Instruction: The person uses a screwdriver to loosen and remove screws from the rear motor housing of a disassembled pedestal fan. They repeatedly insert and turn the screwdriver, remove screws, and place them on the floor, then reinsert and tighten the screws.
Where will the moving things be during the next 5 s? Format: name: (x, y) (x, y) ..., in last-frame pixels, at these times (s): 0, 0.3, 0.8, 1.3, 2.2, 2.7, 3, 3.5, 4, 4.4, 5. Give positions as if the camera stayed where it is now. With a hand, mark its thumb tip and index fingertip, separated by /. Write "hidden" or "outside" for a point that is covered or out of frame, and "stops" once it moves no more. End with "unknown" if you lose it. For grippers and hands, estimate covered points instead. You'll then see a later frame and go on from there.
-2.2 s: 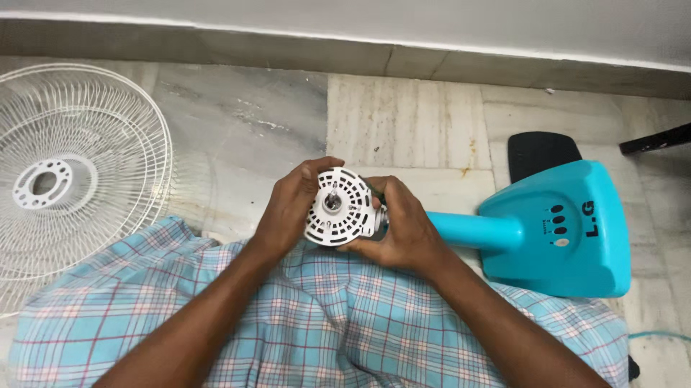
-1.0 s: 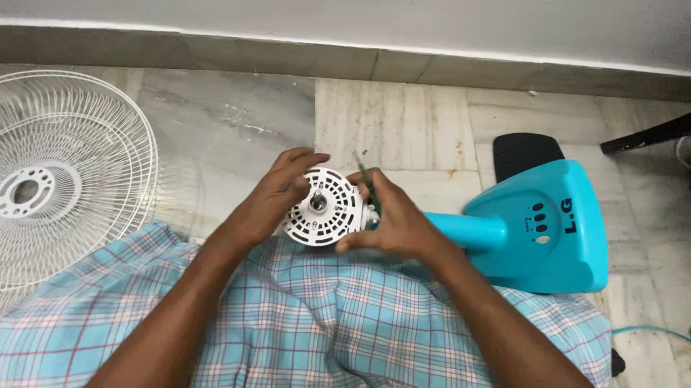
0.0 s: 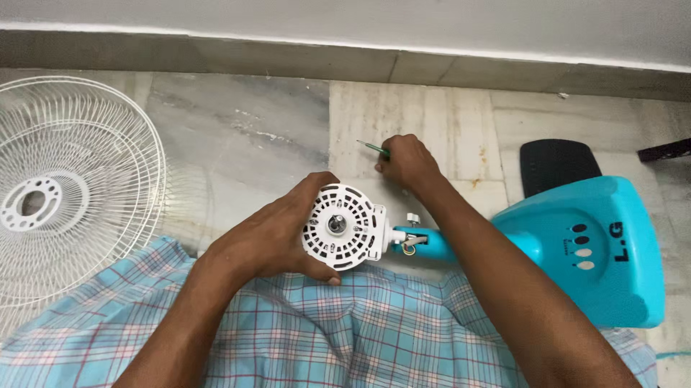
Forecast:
teal fan body with white motor housing: (437, 246) (432, 245) (441, 236) (488, 218) (472, 223) stops
green screwdriver: (378, 150) (375, 151) (395, 136) (355, 183) (336, 192) (345, 188) (335, 190) (342, 180) (332, 185) (337, 180) (343, 182)
left hand: (335, 292)/(338, 184) (336, 287)/(336, 189) (339, 283)/(325, 190) (334, 284)/(323, 193) (337, 282)/(320, 193) (337, 284)/(321, 184) (338, 282)/(324, 186) (340, 285)/(323, 183) (342, 279)/(322, 193) (336, 277)/(323, 181) (342, 278)/(325, 180)
right hand: (381, 169)/(386, 165) (385, 174)/(386, 170) (376, 155)/(377, 154) (340, 216)/(338, 211) (341, 213)/(335, 200) (343, 208)/(337, 191) (339, 212)/(338, 200) (346, 199)/(347, 193) (339, 206)/(346, 202) (336, 206)/(341, 190) (340, 198)/(341, 192)

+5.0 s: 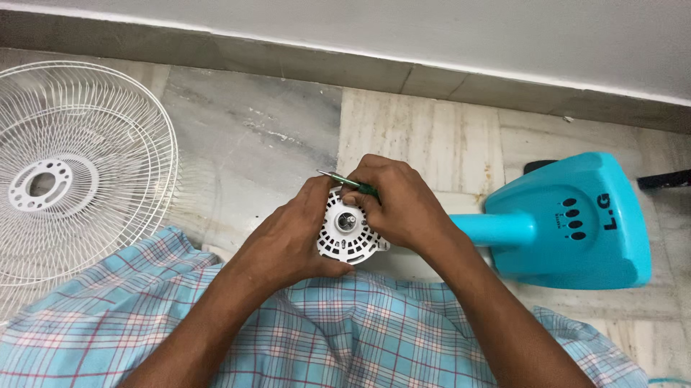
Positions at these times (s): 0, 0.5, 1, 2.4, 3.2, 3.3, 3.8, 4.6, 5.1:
teal fan body with white motor housing: (477, 230) (518, 205) (514, 220) (484, 229) (495, 228) (495, 228) (495, 228) (514, 223) (518, 226)
green screwdriver: (352, 184) (408, 184) (388, 194) (389, 186) (403, 169) (390, 171) (424, 185) (401, 202) (404, 202)
left hand: (345, 278)/(335, 181) (350, 281)/(337, 174) (330, 199)/(341, 188) (340, 193)/(338, 190) (287, 180)/(289, 177) (287, 182)/(288, 181) (279, 155)/(282, 142) (354, 263)/(362, 165) (357, 263)/(359, 169)
right hand: (348, 200)/(350, 194) (381, 191)/(379, 183) (374, 208)/(369, 195) (369, 194)/(393, 214) (398, 171)/(404, 172) (394, 174)/(396, 171) (405, 189)/(405, 179) (388, 213)/(384, 201) (391, 212)/(386, 201)

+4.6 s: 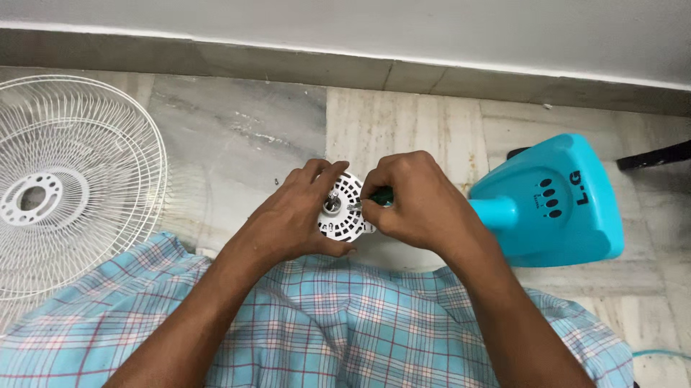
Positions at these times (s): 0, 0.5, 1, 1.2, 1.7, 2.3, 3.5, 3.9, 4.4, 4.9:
teal fan body with white motor housing: (488, 212) (491, 215) (488, 217) (504, 211) (448, 230) (500, 209) (497, 206) (501, 218) (504, 210) (446, 237)
green screwdriver: (380, 197) (383, 196) (377, 201) hidden hidden hidden (359, 206) (370, 204) (365, 199) (396, 193)
left hand: (341, 259)/(344, 166) (344, 259)/(342, 170) (345, 258)/(344, 169) (345, 257)/(343, 170) (342, 266)/(344, 176) (343, 264)/(342, 178) (322, 272)/(326, 175) stops
right hand: (369, 207)/(364, 197) (371, 207)/(366, 197) (364, 203)/(375, 203) (367, 194)/(391, 202) (361, 209)/(374, 215) (379, 231)/(385, 221) (369, 218)/(359, 209) (359, 217)/(371, 209) (366, 217)/(370, 207) (374, 192)/(386, 192)

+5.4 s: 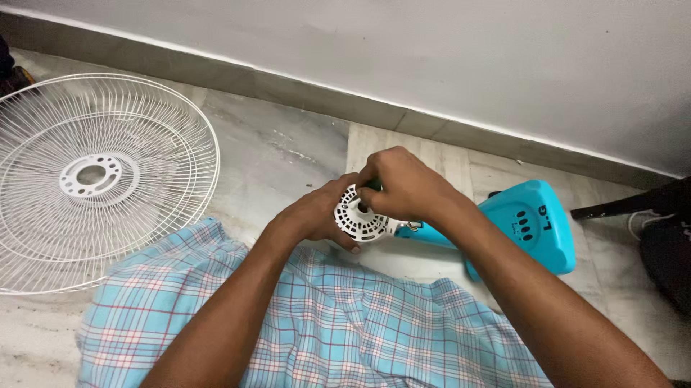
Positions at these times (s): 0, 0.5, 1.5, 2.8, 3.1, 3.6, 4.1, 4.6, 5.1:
teal fan body with white motor housing: (434, 235) (418, 236) (482, 232) (476, 228) (465, 232) stops
left hand: (353, 258)/(360, 179) (350, 259)/(361, 176) (352, 254)/(354, 204) (349, 250)/(354, 193) (350, 250)/(350, 203) (352, 250)/(354, 197) (351, 250)/(355, 192) (350, 252)/(357, 183) (351, 251)/(356, 190)
right hand: (368, 197)/(362, 186) (358, 199)/(362, 194) (360, 217)/(358, 209) (353, 212)/(357, 188) (351, 204)/(351, 187) (355, 215)/(347, 193) (363, 207)/(350, 189) (361, 206)/(368, 188) (364, 216)/(354, 203)

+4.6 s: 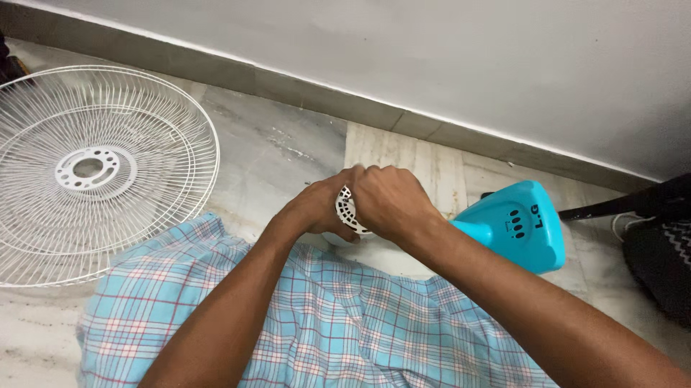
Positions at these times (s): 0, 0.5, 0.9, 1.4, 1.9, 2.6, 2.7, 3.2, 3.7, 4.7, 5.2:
teal fan body with white motor housing: (466, 231) (465, 230) (425, 232) (464, 231) (460, 230) (455, 227) stops
green screwdriver: hidden hidden (403, 166) (411, 195) (403, 200) (397, 211) (392, 212) stops
small metal screw: (308, 183) (308, 183) (308, 183) (308, 183) (308, 183) (308, 183) (308, 183) (308, 183) (324, 183) (368, 182) (366, 186)
left hand: (352, 246)/(358, 179) (352, 246)/(357, 186) (351, 247)/(362, 181) (349, 245)/(364, 182) (347, 251)/(353, 180) (347, 248)/(357, 180) (349, 247)/(357, 181) (345, 245)/(351, 173) (312, 184)/(313, 176) (362, 185)/(365, 179) (358, 193)/(363, 189)
right hand: (364, 201)/(370, 183) (366, 211)/(356, 198) (396, 173)/(395, 160) (398, 211)/(409, 216) (386, 210)/(400, 218) (380, 246)/(391, 220) (376, 248)/(389, 218) (372, 245)/(387, 208) (373, 245)/(389, 212) (372, 244)/(386, 202) (371, 243)/(389, 215)

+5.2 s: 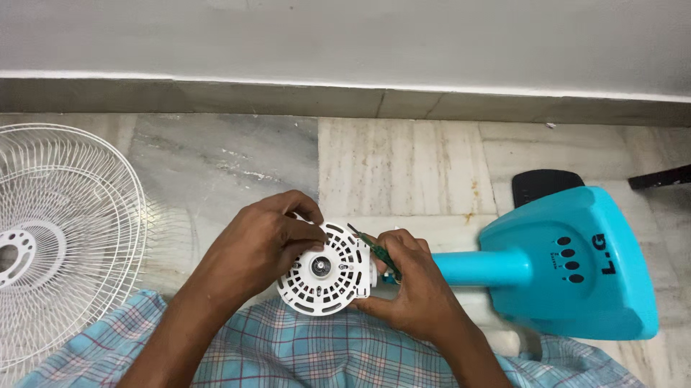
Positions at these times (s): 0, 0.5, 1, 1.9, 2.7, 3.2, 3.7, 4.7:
teal fan body with white motor housing: (466, 267) (467, 266) (466, 268) (466, 270) (491, 270) (510, 270) (505, 272) (501, 273)
green screwdriver: (377, 250) (378, 249) (379, 249) (379, 250) (385, 228) (374, 224) (368, 228) (364, 231)
left hand: (317, 248)/(324, 240) (315, 249)/(333, 237) (317, 247)/(328, 236) (321, 244)/(319, 232) (319, 226)/(327, 218) stops
right hand: (351, 309)/(375, 259) (352, 308)/(376, 260) (352, 311)/(372, 245) (349, 315)/(377, 268) (371, 237)/(372, 225) (350, 239)/(343, 227) (346, 243)/(341, 233) (342, 244)/(340, 236)

